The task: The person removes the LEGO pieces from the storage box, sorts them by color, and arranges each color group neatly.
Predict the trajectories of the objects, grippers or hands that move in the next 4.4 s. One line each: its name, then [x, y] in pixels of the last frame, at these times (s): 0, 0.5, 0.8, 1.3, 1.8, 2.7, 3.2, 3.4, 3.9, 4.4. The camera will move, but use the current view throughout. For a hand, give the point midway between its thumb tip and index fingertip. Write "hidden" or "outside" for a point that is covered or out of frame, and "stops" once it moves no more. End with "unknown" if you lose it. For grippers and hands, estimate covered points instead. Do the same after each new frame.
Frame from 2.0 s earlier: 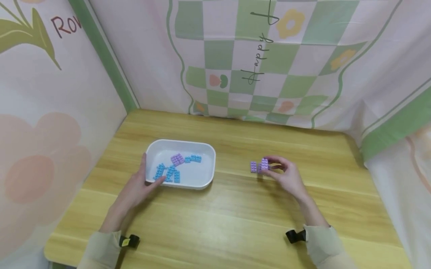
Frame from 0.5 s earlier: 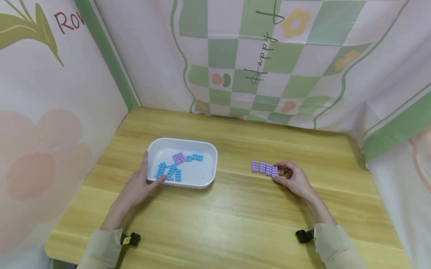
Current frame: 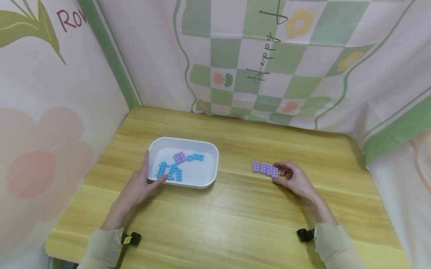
purple LEGO brick: [182, 157] [182, 157] [182, 157] [182, 157] [182, 157] [182, 159] [182, 158] [184, 160] [199, 162] [223, 161]
right hand: [283, 171] [263, 152] [232, 148] [200, 153] [193, 153] [190, 159] [190, 160] [192, 161] [207, 163] [230, 161]

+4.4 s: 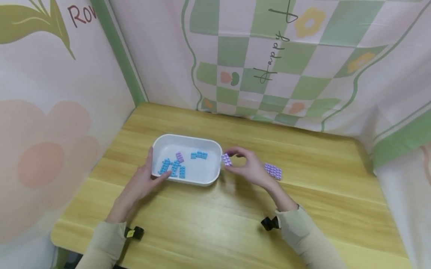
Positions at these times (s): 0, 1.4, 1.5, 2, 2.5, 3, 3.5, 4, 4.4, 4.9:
purple LEGO brick: [227, 160] [288, 175] stops
right hand: [234, 160] [296, 175] [295, 175] [293, 175] [294, 171] [283, 161] [259, 156] [235, 152] [232, 149] [218, 153]

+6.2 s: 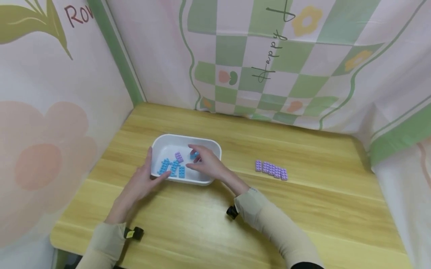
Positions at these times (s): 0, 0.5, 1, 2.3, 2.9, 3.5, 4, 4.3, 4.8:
purple LEGO brick: [179, 157] [179, 157] [179, 157] [181, 159] [182, 161] stops
right hand: [197, 155] [195, 157] [191, 157] [187, 161] [189, 161] stops

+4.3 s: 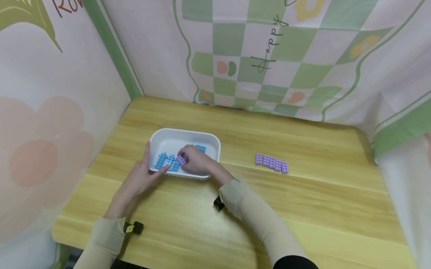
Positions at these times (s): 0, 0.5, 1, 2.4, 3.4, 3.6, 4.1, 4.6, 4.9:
purple LEGO brick: [181, 160] [181, 158] [183, 152] [205, 166] [229, 161] [237, 160] [261, 159] [283, 160] [292, 163]
right hand: [189, 161] [188, 159] [191, 154] [211, 167] [235, 163] [245, 161] [270, 159] [290, 160] [300, 162]

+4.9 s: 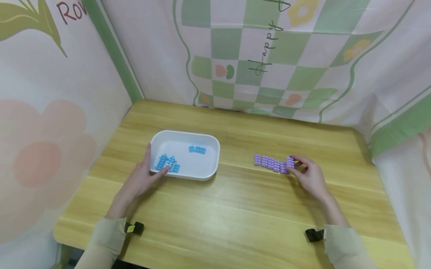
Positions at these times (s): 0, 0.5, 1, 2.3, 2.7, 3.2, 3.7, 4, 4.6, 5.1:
right hand: [297, 162] [300, 167] [297, 168] [223, 153] [208, 150] [202, 151] [201, 151] [200, 152] [202, 155] [201, 155]

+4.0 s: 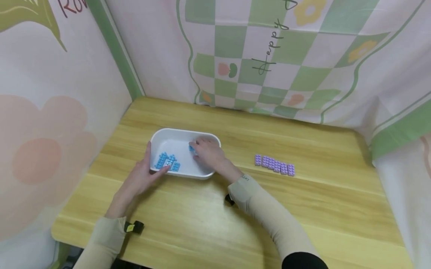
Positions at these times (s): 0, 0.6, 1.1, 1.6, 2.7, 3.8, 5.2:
small square blue LEGO brick: [192, 149] [194, 152] [193, 153] [192, 152] [193, 153] [232, 165] [254, 175]
right hand: [201, 151] [203, 154] [202, 154] [200, 153] [200, 154] [239, 166] [261, 176]

